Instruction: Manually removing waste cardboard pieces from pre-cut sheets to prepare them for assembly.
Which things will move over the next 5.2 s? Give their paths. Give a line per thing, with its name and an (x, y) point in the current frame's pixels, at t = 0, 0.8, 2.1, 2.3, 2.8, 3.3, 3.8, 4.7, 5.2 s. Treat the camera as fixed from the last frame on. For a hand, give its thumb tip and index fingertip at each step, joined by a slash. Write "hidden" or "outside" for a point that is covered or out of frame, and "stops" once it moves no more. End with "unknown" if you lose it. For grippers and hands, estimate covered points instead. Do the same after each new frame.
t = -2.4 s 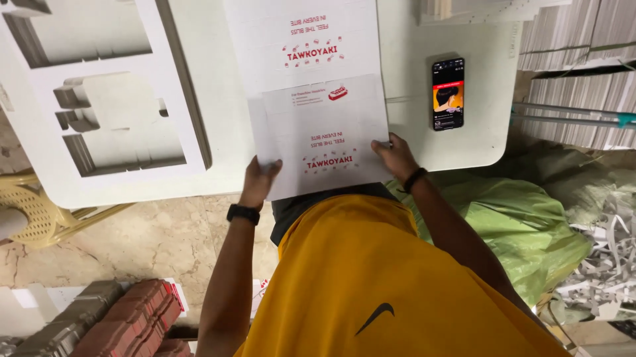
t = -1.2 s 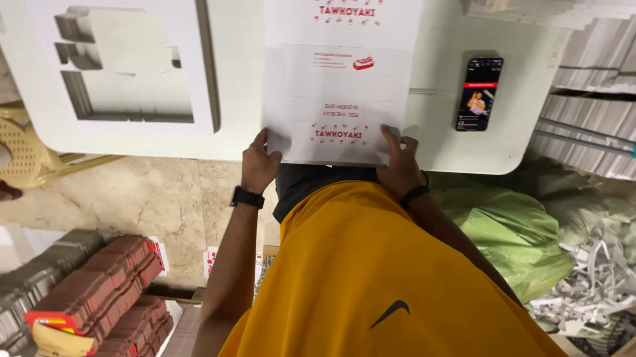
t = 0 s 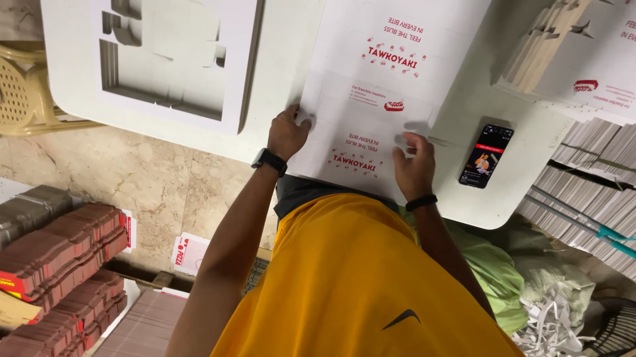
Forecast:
stack of white Tawkoyaki printed cardboard sheets: (383, 81) (385, 87) (382, 96) stops
left hand: (308, 120)/(297, 108) (335, 103)/(307, 101) (304, 153)/(297, 135) (307, 156)/(298, 139) (312, 145)/(303, 140) (321, 147)/(315, 143) (326, 134)/(312, 139) (326, 132)/(311, 141) (334, 136)/(321, 143)
right hand: (396, 151)/(406, 136) (328, 118)/(334, 134) (325, 150)/(332, 165) (329, 151)/(335, 167) (327, 149)/(336, 164) (333, 145)/(336, 159) (339, 141)/(340, 157) stops

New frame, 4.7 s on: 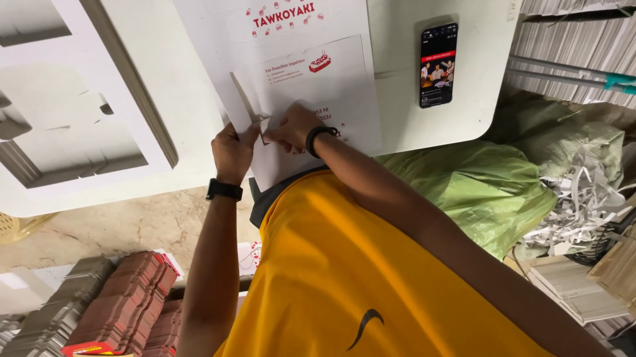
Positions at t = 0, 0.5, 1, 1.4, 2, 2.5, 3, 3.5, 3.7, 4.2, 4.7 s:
left hand: (257, 125)/(248, 141) (269, 124)/(261, 137) (266, 129)/(246, 126) (269, 132)/(249, 129) (267, 139)/(258, 159) (276, 149)/(267, 166) (269, 154)/(244, 148) (268, 137)/(250, 135) (262, 139)/(249, 143) (262, 142)/(251, 151) (278, 129)/(256, 147)
right hand: (266, 139)/(281, 147) (272, 132)/(282, 146) (273, 141)/(283, 150) (285, 132)/(292, 135) (276, 151)/(297, 156) (287, 149)/(297, 154) (278, 155)/(292, 160) (258, 144)/(291, 157) (263, 143)/(288, 154) (261, 137)/(285, 150) (260, 135)/(291, 144)

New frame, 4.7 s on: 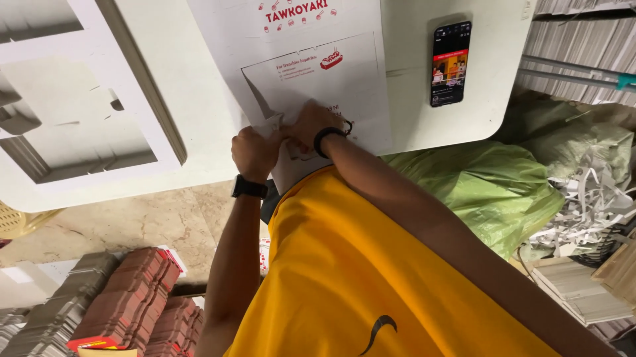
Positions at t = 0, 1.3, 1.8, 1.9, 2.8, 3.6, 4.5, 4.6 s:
left hand: (288, 124)/(265, 143) (283, 129)/(272, 136) (276, 132)/(260, 136) (276, 138)/(260, 139) (281, 122)/(254, 114) (274, 106)/(256, 115) (265, 134)/(249, 127) (265, 134)/(250, 128)
right hand: (271, 131)/(301, 140) (283, 130)/(297, 138) (288, 153)/(308, 156) (291, 148)/(304, 151) (291, 156)/(304, 159) (274, 108)/(283, 119) (270, 136)/(294, 150) (271, 135)/(293, 150)

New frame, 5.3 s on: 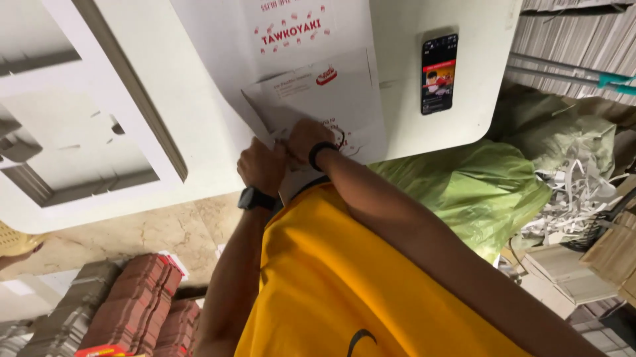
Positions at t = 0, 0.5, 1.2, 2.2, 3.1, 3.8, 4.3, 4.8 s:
left hand: (278, 143)/(267, 151) (281, 163)/(246, 149) (273, 146)/(250, 149) (274, 145)/(251, 147) (272, 146)/(252, 151) (289, 156)/(264, 155) (275, 153)/(251, 154) (274, 144)/(254, 154)
right hand: (295, 147)/(306, 154) (272, 154)/(291, 162) (287, 156)/(293, 162) (279, 150)/(292, 160) (293, 164)/(308, 172) (303, 161)/(307, 167) (294, 166)/(309, 171) (295, 167)/(308, 171)

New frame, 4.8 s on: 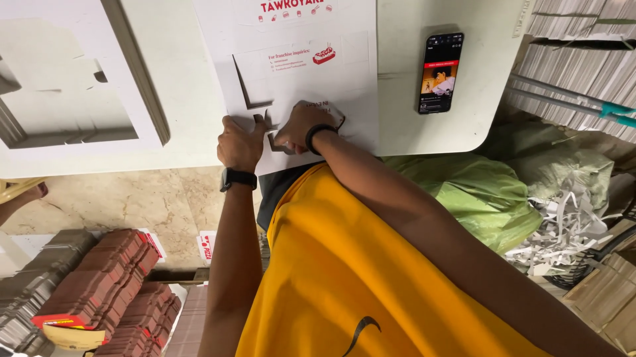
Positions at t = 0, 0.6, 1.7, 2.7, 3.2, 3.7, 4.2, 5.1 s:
stack of white Tawkoyaki printed cardboard sheets: (296, 54) (294, 53) (298, 55) (296, 57) (296, 51) (299, 46) (301, 43) (266, 54)
left hand: (261, 120)/(239, 128) (259, 121)/(238, 128) (261, 119)/(231, 121) (261, 123)/(240, 131) (262, 120)/(238, 128) (267, 130)/(249, 124) (264, 120)/(235, 110) (217, 123)/(177, 84)
right hand: (276, 144)/(290, 150) (278, 141)/(289, 147) (275, 147)/(289, 152) (283, 140)/(292, 146) (281, 139)/(287, 147) (284, 137)/(291, 144) (279, 138)/(291, 142) (326, 154)/(335, 155)

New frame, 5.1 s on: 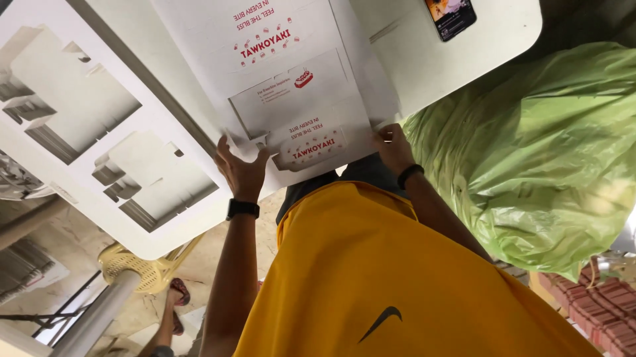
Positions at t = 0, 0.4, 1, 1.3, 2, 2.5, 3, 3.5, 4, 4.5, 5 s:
left hand: (266, 151)/(226, 135) (343, 153)/(320, 81) (354, 148)/(319, 82) (351, 145)/(320, 83) (333, 125)/(301, 77) (340, 78)/(261, 58) (336, 79)/(257, 60) (337, 78)/(258, 60) (349, 120)/(294, 69) stops
right hand: (370, 135)/(380, 133) (366, 126)/(361, 130) (378, 136)/(367, 141) (354, 133)/(356, 134) (340, 83)/(358, 82) (341, 78)/(349, 71) (340, 81)/(348, 75) (335, 83)/(346, 78) (352, 112)/(361, 104) (360, 117)/(360, 121) (350, 127)/(356, 108)

